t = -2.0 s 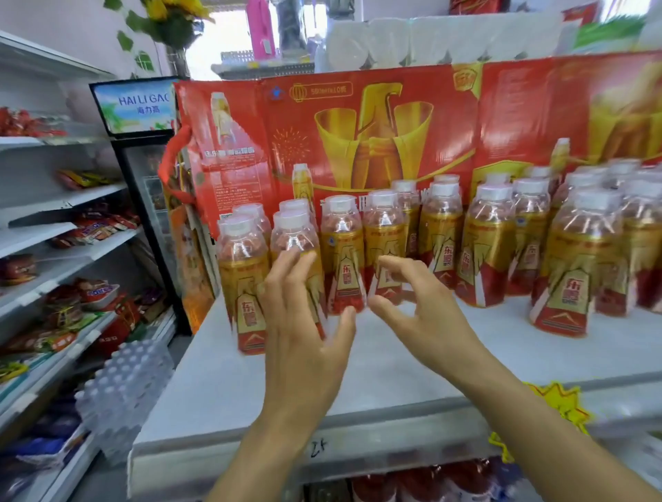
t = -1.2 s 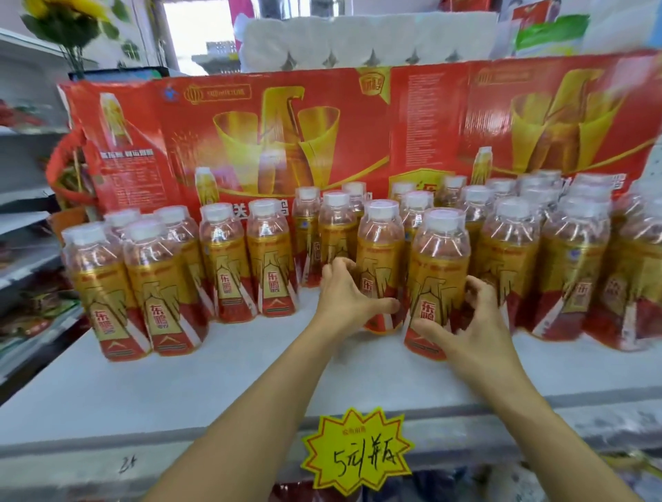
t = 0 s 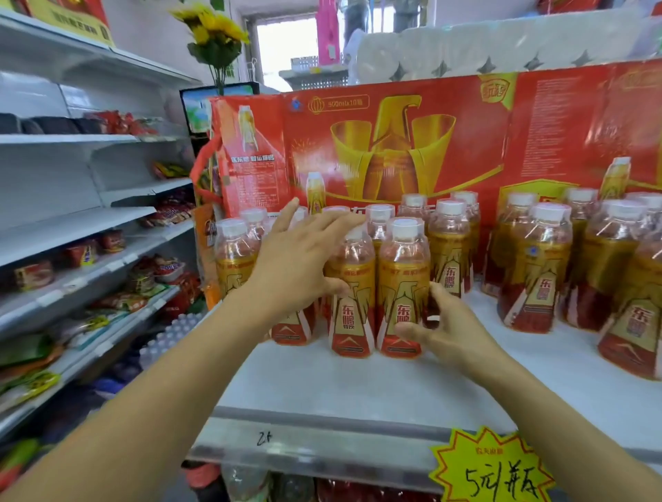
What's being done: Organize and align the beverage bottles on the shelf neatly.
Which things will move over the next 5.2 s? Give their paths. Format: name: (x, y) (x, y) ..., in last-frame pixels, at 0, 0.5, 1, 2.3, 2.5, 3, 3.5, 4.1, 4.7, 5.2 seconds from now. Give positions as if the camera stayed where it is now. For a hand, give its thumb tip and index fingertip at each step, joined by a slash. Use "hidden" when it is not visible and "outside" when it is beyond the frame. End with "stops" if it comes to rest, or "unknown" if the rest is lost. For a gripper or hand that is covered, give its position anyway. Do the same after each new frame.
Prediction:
gold-label energy drink bottle: (403, 290) (382, 284) stops
gold-label energy drink bottle: (450, 252) (450, 252) (450, 252) (409, 328) (306, 328) (249, 304) (239, 300) (231, 298) (234, 338) (234, 338)
gold-label energy drink bottle: (538, 267) (538, 267) (538, 267) (474, 325) (367, 329) (291, 314) (279, 310) (277, 303) (276, 320) (276, 320)
gold-label energy drink bottle: (414, 212) (414, 212) (414, 212) (414, 212) (414, 212) (414, 212) (414, 212) (414, 212) (414, 212) (418, 247)
gold-label energy drink bottle: (468, 219) (468, 219) (468, 219) (468, 219) (468, 219) (468, 219) (468, 219) (468, 219) (468, 219) (463, 247)
left hand: (360, 288)/(366, 207) (337, 275)/(339, 204) (406, 264)/(397, 190) (426, 272)/(410, 227) (315, 270)/(307, 234) (263, 361)/(231, 300) (252, 345)/(225, 307) (244, 349)/(226, 305) (389, 324)/(391, 278) (436, 199)/(416, 191)
right hand: (392, 325)/(400, 289) (372, 318)/(382, 287) (435, 289)/(449, 256) (441, 356)/(477, 314) (330, 362)/(377, 318) (254, 373)/(294, 327) (246, 372)/(281, 329) (245, 360)/(292, 314) (409, 303)/(416, 279) (461, 192)/(458, 174)

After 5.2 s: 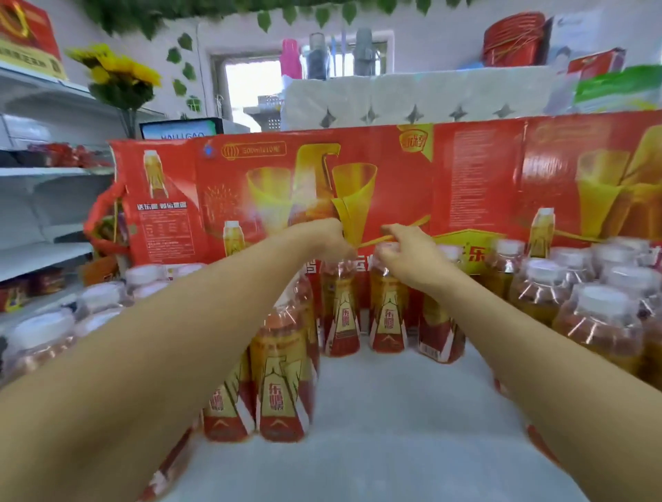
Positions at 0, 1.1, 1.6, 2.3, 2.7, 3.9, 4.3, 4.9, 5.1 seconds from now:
gold-label energy drink bottle: (340, 305) (304, 421) (179, 420) (189, 420) stops
gold-label energy drink bottle: (389, 305) (393, 402) (257, 420) (265, 419) stops
gold-label energy drink bottle: (443, 314) (443, 314) (443, 314) (443, 314) (444, 308) (340, 326) (346, 331) stops
gold-label energy drink bottle: hidden hidden hidden (512, 343) (512, 343) (512, 343) (512, 343) (614, 390) (561, 390)
gold-label energy drink bottle: hidden hidden hidden (560, 409) (560, 409) (560, 409) (560, 409) outside outside
left hand: (356, 254)/(340, 243) (308, 349)/(337, 307) (177, 347)/(214, 303) (235, 286)/(262, 254) (319, 277)/(314, 265) (318, 271)/(308, 276) (402, 245)/(402, 224) outside/(581, 297) (596, 379)/(537, 291)
right hand: (381, 246)/(382, 225) (378, 325)/(371, 284) (233, 336)/(238, 291) (265, 341)/(293, 258) (431, 279)/(424, 243) (309, 293)/(328, 260) (389, 287)/(394, 252) outside (645, 383)/outside

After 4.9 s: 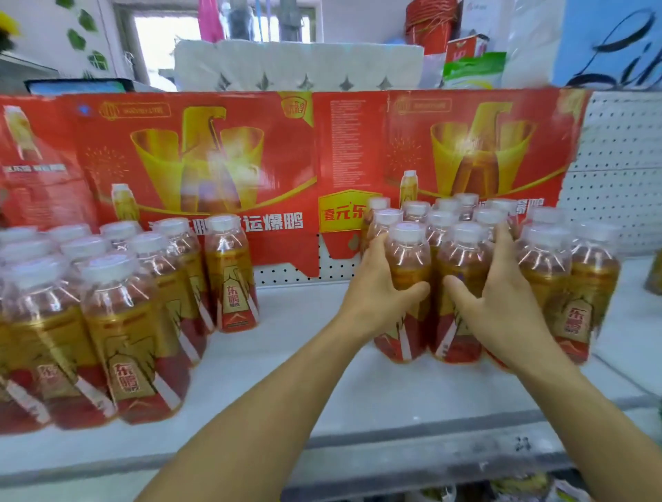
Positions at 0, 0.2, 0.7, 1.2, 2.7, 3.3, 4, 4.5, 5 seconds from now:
gold-label energy drink bottle: (405, 293) (373, 297) (234, 305) (222, 300) hidden hidden hidden hidden hidden
gold-label energy drink bottle: (462, 293) (450, 296) (318, 303) (263, 297) (184, 333) (202, 330) stops
gold-label energy drink bottle: hidden hidden (385, 263) (385, 263) (385, 263) (385, 263) (341, 275) (267, 271) (286, 272)
left hand: (433, 289)/(398, 232) (398, 289)/(365, 229) (256, 281)/(234, 203) (245, 268)/(221, 224) (166, 343)/(111, 250) (178, 353)/(123, 258) (258, 226)/(242, 211) (251, 230)/(242, 220) (345, 218)/(340, 182)
right hand: (446, 278)/(496, 218) (428, 288)/(473, 222) (308, 299)/(329, 242) (254, 307)/(278, 262) (184, 355)/(206, 314) (231, 321)/(261, 272) (317, 228)/(345, 229) (231, 220)/(273, 224) (356, 245)/(355, 233)

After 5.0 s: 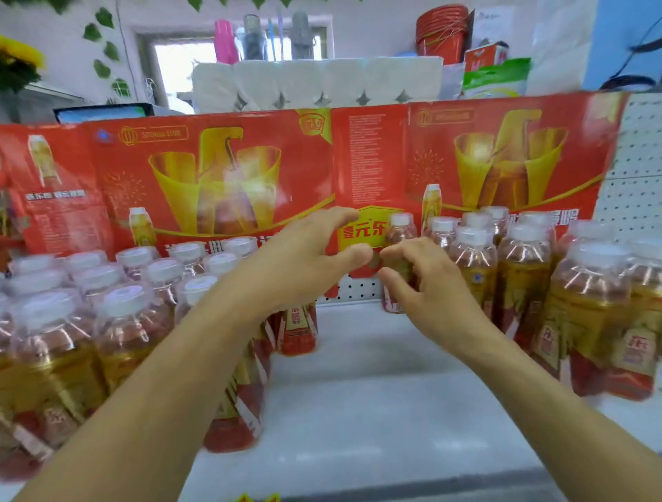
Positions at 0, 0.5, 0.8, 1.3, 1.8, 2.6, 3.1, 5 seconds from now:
gold-label energy drink bottle: (474, 271) (481, 292) (477, 295) (345, 317) (286, 321) hidden hidden hidden
gold-label energy drink bottle: (581, 316) (622, 318) (617, 325) (463, 334) (369, 329) (274, 359) (294, 356) (294, 356)
gold-label energy drink bottle: (399, 259) (399, 259) (399, 259) (399, 259) (399, 259) (399, 259) (399, 259) (339, 286)
gold-label energy drink bottle: hidden hidden hidden hidden (433, 275) (433, 275) (433, 275) (406, 294)
left hand: (372, 242)/(364, 203) (520, 241)/(485, 226) (499, 246)/(478, 221) (354, 262)/(355, 247) (286, 266)/(300, 248) (257, 322)/(257, 241) (402, 322)/(401, 269) (349, 235)/(348, 220)
right hand: (381, 269)/(380, 256) (549, 245)/(550, 234) (551, 261)/(546, 245) (425, 270)/(406, 247) (356, 335)/(364, 283) (262, 362)/(277, 308) (407, 255)/(407, 234) (385, 239)/(376, 225)

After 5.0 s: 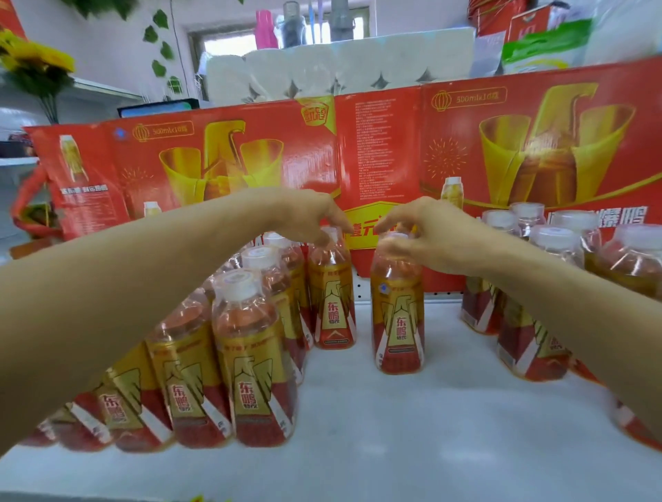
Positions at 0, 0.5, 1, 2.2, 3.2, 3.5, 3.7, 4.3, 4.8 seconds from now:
gold-label energy drink bottle: (332, 288) (332, 262) (332, 262) (332, 262) hidden hidden hidden hidden hidden
gold-label energy drink bottle: (397, 303) (361, 315) (321, 317) (318, 300) (318, 300) (318, 300) (318, 300) hidden hidden
gold-label energy drink bottle: (538, 316) (538, 316) (538, 316) (533, 304) (349, 374) (348, 371) (349, 368) (319, 353) (325, 371)
gold-label energy drink bottle: hidden hidden (609, 414) outside (461, 360) stops
left hand: (339, 236)/(344, 218) (286, 328)/(286, 244) (289, 313)/(282, 248) (587, 337)/(520, 302) (357, 418)/(277, 366) (289, 393)/(222, 325) (281, 398)/(226, 333) (272, 397)/(229, 333) (364, 346)/(328, 253)
right hand: (374, 242)/(371, 224) (362, 330)/(367, 296) (321, 339)/(331, 297) outside (457, 422)/(499, 356) (352, 452)/(374, 367) (352, 441)/(371, 369) (318, 422)/(344, 379) (455, 408)/(515, 335)

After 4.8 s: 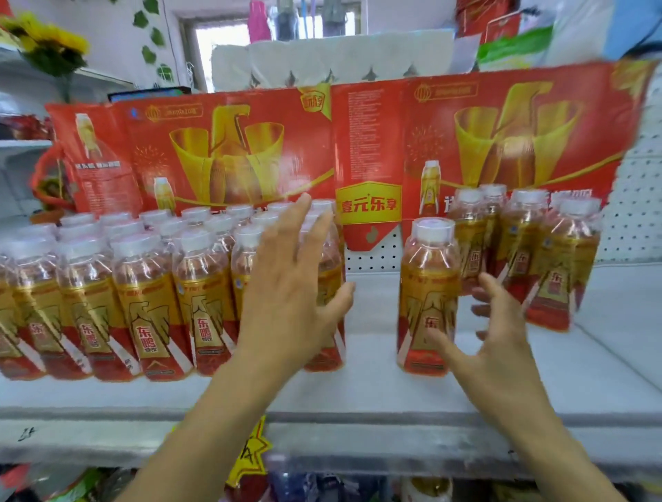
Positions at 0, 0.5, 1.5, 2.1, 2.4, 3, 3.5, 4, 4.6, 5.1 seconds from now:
gold-label energy drink bottle: (428, 297) (382, 260) (367, 212) (367, 212) (367, 212) (367, 212) (367, 212) (367, 212) (367, 212) hidden
gold-label energy drink bottle: (468, 238) (468, 238) (471, 240) (435, 262) (382, 270) (369, 269) (363, 230) (363, 230) (363, 230) hidden
gold-label energy drink bottle: (564, 264) (564, 264) (556, 265) (520, 274) (477, 276) (445, 278) (380, 295) (365, 294) (347, 274) (347, 274)
gold-label energy drink bottle: (493, 223) (493, 223) (493, 223) (493, 223) (493, 223) (493, 223) (493, 223) (493, 223) (493, 231) (471, 239)
left hand: (355, 276)/(327, 206) (348, 225)/(343, 215) (503, 203)/(453, 176) (458, 232)/(442, 195) (396, 240)/(387, 201) (377, 241)/(372, 201) (354, 253)/(332, 206) (356, 290)/(338, 195) (517, 186)/(505, 169) (502, 199)/(495, 191)
right hand: (424, 331)/(471, 276) (375, 286)/(387, 264) (549, 246)/(592, 195) (520, 264)/(537, 226) (475, 269)/(490, 229) (441, 283)/(456, 240) (374, 303)/(385, 259) (366, 303)/(377, 254) (517, 219)/(523, 179) (535, 222)/(538, 186)

